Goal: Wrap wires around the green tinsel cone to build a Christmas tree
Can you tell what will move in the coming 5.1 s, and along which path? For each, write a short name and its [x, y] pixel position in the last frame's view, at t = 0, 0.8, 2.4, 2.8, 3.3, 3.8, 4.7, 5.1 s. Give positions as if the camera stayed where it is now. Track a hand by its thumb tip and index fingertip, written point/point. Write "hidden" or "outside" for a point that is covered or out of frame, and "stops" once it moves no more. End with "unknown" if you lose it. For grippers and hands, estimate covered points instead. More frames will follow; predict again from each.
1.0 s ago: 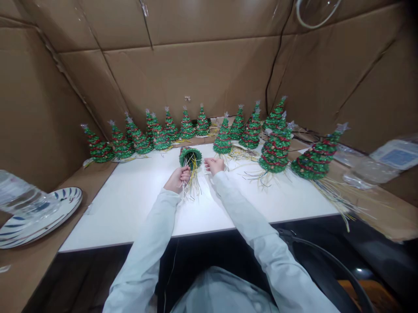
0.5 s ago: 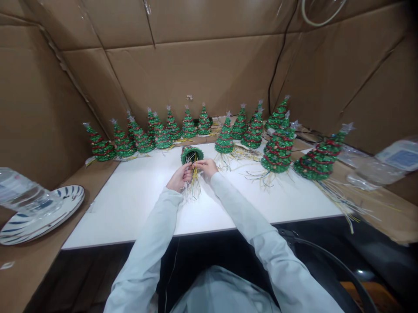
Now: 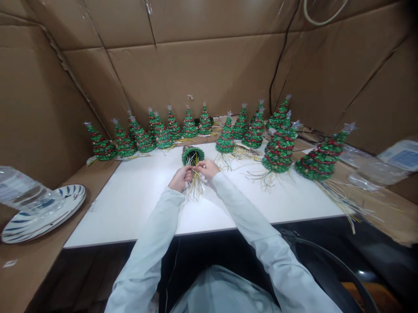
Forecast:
right hand: [198, 168]/[195, 169] [200, 161]/[199, 167] [205, 159]/[205, 160] [206, 155]/[204, 155] [195, 163]/[195, 164] [193, 168]/[195, 168] [198, 170]/[201, 170] [195, 171]/[196, 173]

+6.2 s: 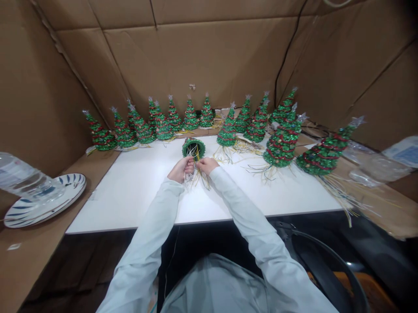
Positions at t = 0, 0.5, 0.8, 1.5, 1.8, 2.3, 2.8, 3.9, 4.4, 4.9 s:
left hand: [195, 158]/[189, 161] [194, 156]/[190, 161] [198, 159]/[193, 162] [190, 154]/[188, 161] [189, 155]/[187, 161] [189, 156]/[188, 160] [190, 156]/[191, 159] [198, 168]/[199, 167] [199, 171]/[200, 168] [195, 153]/[195, 161]
right hand: [196, 164]/[197, 168] [205, 161]/[206, 166] [199, 161]/[202, 161] unknown

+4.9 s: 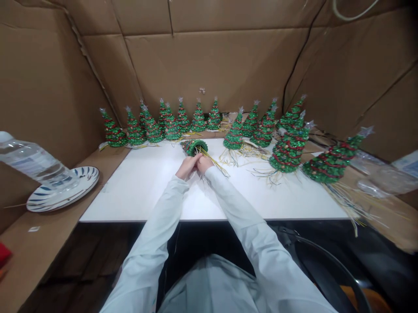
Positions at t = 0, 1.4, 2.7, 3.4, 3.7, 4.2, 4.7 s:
left hand: [202, 154]/[202, 161] [198, 158]/[200, 159] [201, 162]/[201, 162] [197, 165]/[197, 165] [194, 165]/[194, 164] [198, 162]/[193, 165] [196, 163]/[195, 164]
right hand: [197, 162]/[196, 162] [201, 169]/[202, 171] [202, 160]/[202, 163] [196, 161]/[196, 163] [196, 163]/[197, 165] [196, 164]/[198, 166] unknown

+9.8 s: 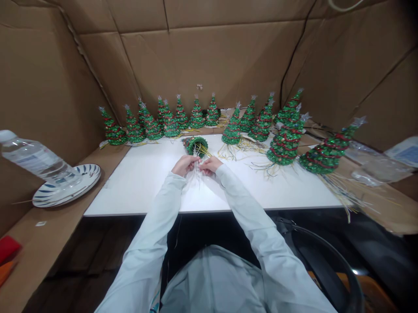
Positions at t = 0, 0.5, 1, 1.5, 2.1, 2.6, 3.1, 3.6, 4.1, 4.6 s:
left hand: [200, 158]/[200, 161] [200, 152]/[200, 152] stops
right hand: [195, 168]/[201, 170] [202, 159]/[204, 164] [206, 162]/[209, 166] unknown

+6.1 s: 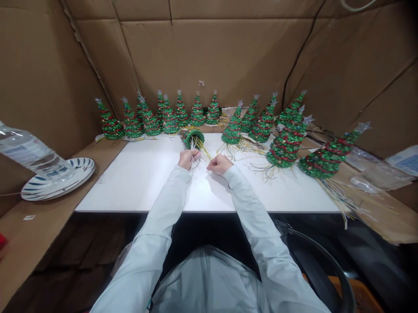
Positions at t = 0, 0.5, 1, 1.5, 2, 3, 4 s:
right hand: [207, 168]/[208, 170] [210, 172]/[210, 173] [233, 140]/[233, 140] [203, 148]/[202, 150] [199, 157]/[200, 157] [200, 163]/[202, 161] [212, 149]/[213, 150]

